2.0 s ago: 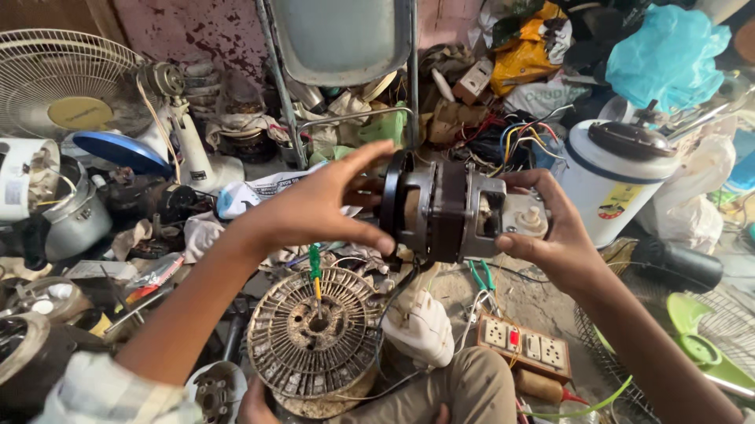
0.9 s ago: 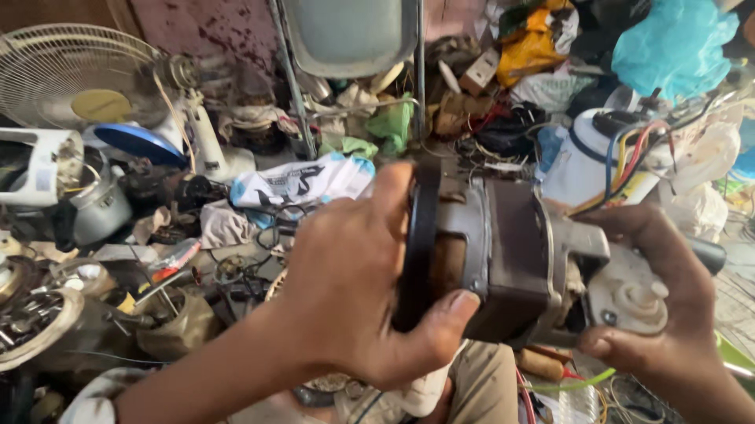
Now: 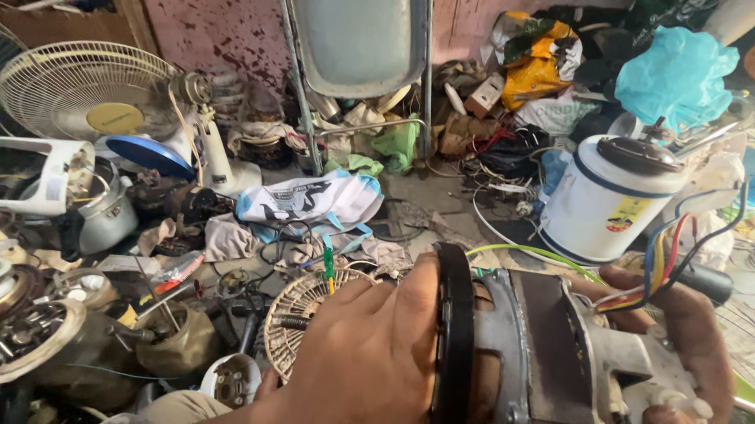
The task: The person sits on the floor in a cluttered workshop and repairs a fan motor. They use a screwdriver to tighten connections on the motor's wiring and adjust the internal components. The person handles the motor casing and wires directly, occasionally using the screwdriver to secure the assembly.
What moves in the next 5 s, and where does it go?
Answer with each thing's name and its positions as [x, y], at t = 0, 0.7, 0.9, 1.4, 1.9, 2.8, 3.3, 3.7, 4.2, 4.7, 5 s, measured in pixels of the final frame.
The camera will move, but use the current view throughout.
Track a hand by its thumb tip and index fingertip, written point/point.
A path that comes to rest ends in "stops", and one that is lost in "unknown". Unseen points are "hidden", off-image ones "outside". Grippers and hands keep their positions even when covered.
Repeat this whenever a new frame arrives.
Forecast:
fan motor: [545, 351] [376, 244] [358, 260] [349, 288] [347, 298] [323, 307] [341, 309] [337, 317] [335, 312] [339, 300] [341, 303]
left hand: [453, 332]/[428, 260] [358, 284]/[324, 236] [333, 286]/[313, 255] [320, 302]/[337, 296] [323, 307]/[331, 298] [329, 344]/[314, 286] [344, 345]/[325, 287] [347, 344]/[333, 289] [350, 334]/[327, 286] [341, 327]/[325, 280] [342, 327]/[328, 281]
right hand: [658, 393]/[628, 287] [422, 209]/[409, 182] [377, 225]/[367, 204] [339, 255]/[339, 235] [343, 275]/[345, 254] [319, 298]/[324, 271] [317, 253]/[331, 214] [300, 273]/[321, 236] [301, 256]/[327, 219] [383, 325]/[393, 272] [414, 347]/[406, 309]

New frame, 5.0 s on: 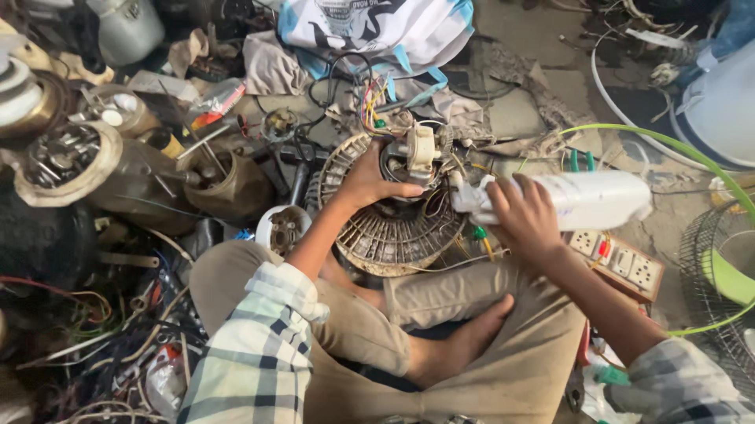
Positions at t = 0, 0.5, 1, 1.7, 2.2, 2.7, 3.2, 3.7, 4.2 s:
fan motor: [415, 163] [415, 146] [403, 193] [398, 194] [404, 187] outside outside outside outside
white fan stand with blue panel: [566, 200] [701, 156] [584, 195] [537, 179] [543, 163] [587, 149] [603, 160] [636, 170] [651, 165]
left hand: [416, 191]/[400, 134] [422, 115]/[419, 124] [405, 170]/[395, 188] [406, 230]/[384, 149] [417, 194]/[397, 151] outside outside outside outside
right hand: [491, 221]/[493, 180] [554, 189]/[544, 128] [519, 219]/[482, 166] [497, 201]/[459, 155] [499, 191]/[474, 146] [599, 105]/[618, 75] outside outside outside

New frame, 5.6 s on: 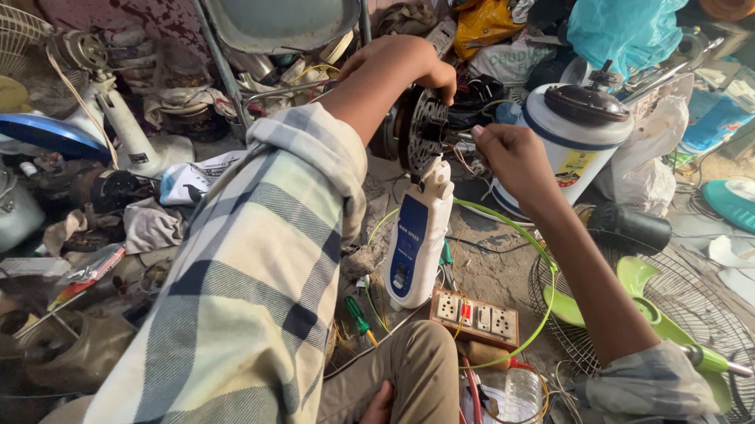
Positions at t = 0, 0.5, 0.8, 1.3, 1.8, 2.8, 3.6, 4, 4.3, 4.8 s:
fan motor: [410, 128] [426, 126] [441, 124] [441, 133] [433, 130] [448, 129] [467, 122] [469, 116] [468, 109] [471, 105]
white fan stand with blue panel: [419, 238] [418, 236] [418, 249] [415, 244] [424, 245] [431, 239] [434, 228] [430, 235] [408, 265] [423, 234]
left hand: [444, 102]/[409, 68] [450, 100]/[418, 67] [458, 93]/[424, 65] [471, 85]/[440, 64] [465, 88]/[439, 74] [481, 84]/[451, 77] [502, 77]/[455, 67] [515, 72]/[460, 61] [517, 70]/[455, 58] [462, 114]/[449, 80]
right hand: [477, 129]/[485, 161] [487, 123]/[491, 154] [500, 122]/[500, 145] [516, 121]/[518, 144] [519, 118]/[519, 144] [536, 109]/[517, 115] [538, 130]/[536, 119] [471, 142]/[534, 130] [430, 127]/[493, 106] [430, 143]/[516, 103]

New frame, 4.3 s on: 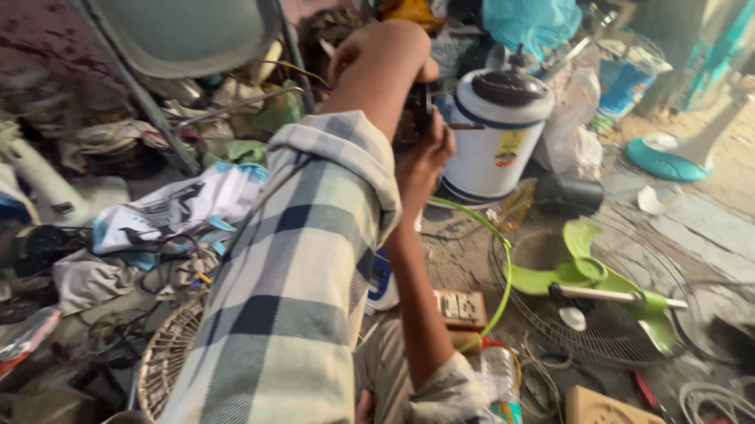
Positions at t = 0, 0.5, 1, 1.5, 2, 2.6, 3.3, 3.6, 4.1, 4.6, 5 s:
fan motor: [418, 112] [420, 107] [396, 128] [393, 138] [424, 139] [417, 136] [394, 133] [387, 139] [399, 152] [401, 155] [391, 144]
white fan stand with blue panel: [382, 277] [391, 243] [380, 245] [378, 254] [395, 243] [393, 246] [392, 239] stops
left hand: [459, 68]/[398, 62] [412, 118]/[396, 84] [379, 166]/[386, 96] [421, 158]/[388, 73] [467, 132]/[441, 72] [456, 127]/[422, 72] [421, 124]/[397, 74] [411, 136]/[404, 80] [421, 157]/[430, 102] [418, 159]/[431, 104] [410, 154]/[407, 96]
right hand: [382, 135]/[441, 107] [385, 152]/[463, 101] [392, 164]/[441, 109] [381, 188]/[416, 126] [497, 144]/[503, 125] [495, 137]/[492, 119] [469, 123]/[462, 122] [470, 145]/[470, 144] [485, 167]/[497, 194] [484, 170]/[489, 193] [491, 181]/[491, 167]

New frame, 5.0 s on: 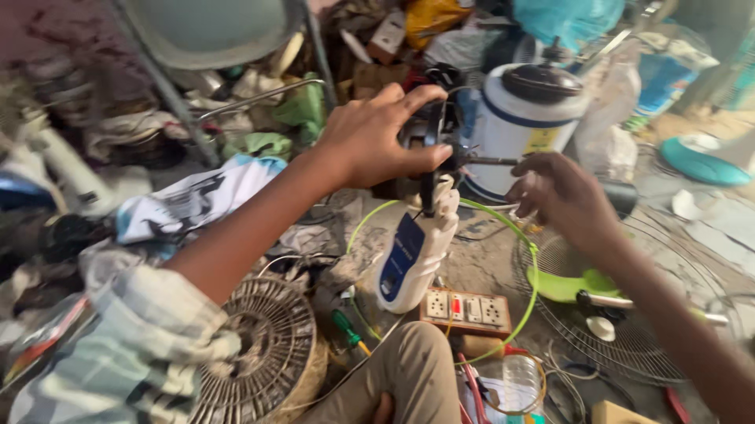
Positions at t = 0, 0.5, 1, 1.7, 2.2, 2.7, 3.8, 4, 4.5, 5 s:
fan motor: [419, 147] [360, 164] [322, 199] [247, 232] [247, 250] [265, 287] [277, 292] [254, 312] [263, 321] [224, 320]
white fan stand with blue panel: [415, 250] [387, 267] [345, 303] [258, 376] [363, 354] [379, 360] [389, 381] [389, 381] [389, 381] [368, 386]
left hand: [443, 159]/[436, 95] [387, 142]/[353, 91] [291, 159]/[320, 116] [173, 279]/[111, 226] [152, 268]/[207, 270] [199, 292]/[250, 297] [294, 353]/[288, 339] [284, 383]/[277, 357] [280, 378]/[276, 365] [233, 317]/[188, 288]
right hand: [523, 187]/[521, 171] [319, 209]/[410, 169] [320, 245]/[388, 170] [296, 226]/[257, 167] [272, 240]/[272, 244] [292, 264]/[292, 277] [298, 269]/[293, 260] [292, 288]/[265, 272] [297, 292]/[287, 287] [297, 328]/[269, 298]

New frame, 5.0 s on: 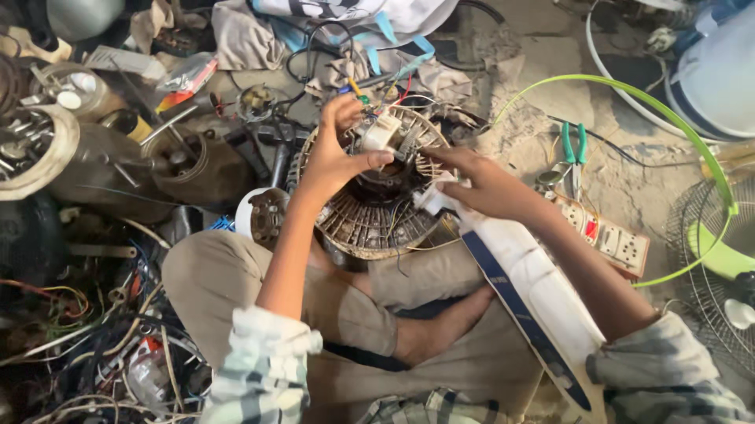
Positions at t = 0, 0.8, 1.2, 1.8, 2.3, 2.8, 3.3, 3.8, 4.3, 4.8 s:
white fan stand with blue panel: [531, 294] [539, 287] [524, 268] [554, 255] [537, 259] stops
long thin screw: hidden hidden hidden hidden hidden [514, 134] [430, 142] [440, 133] [443, 127] [395, 96]
left hand: [396, 155]/[354, 99] [403, 178]/[357, 137] [392, 180]/[345, 142] [399, 173]/[347, 144] [403, 188]/[347, 152] [416, 184]/[360, 144] [415, 182]/[359, 144] [415, 181]/[354, 145] [418, 183]/[356, 147] [420, 187]/[358, 147]
right hand: [443, 191]/[425, 147] [458, 224]/[470, 172] [519, 337]/[554, 251] [582, 311]/[590, 254] [501, 185]/[495, 174] [529, 140]/[523, 129] [445, 144]/[437, 136] [458, 132]/[451, 123] [448, 128]/[452, 106] [404, 89]/[404, 81]

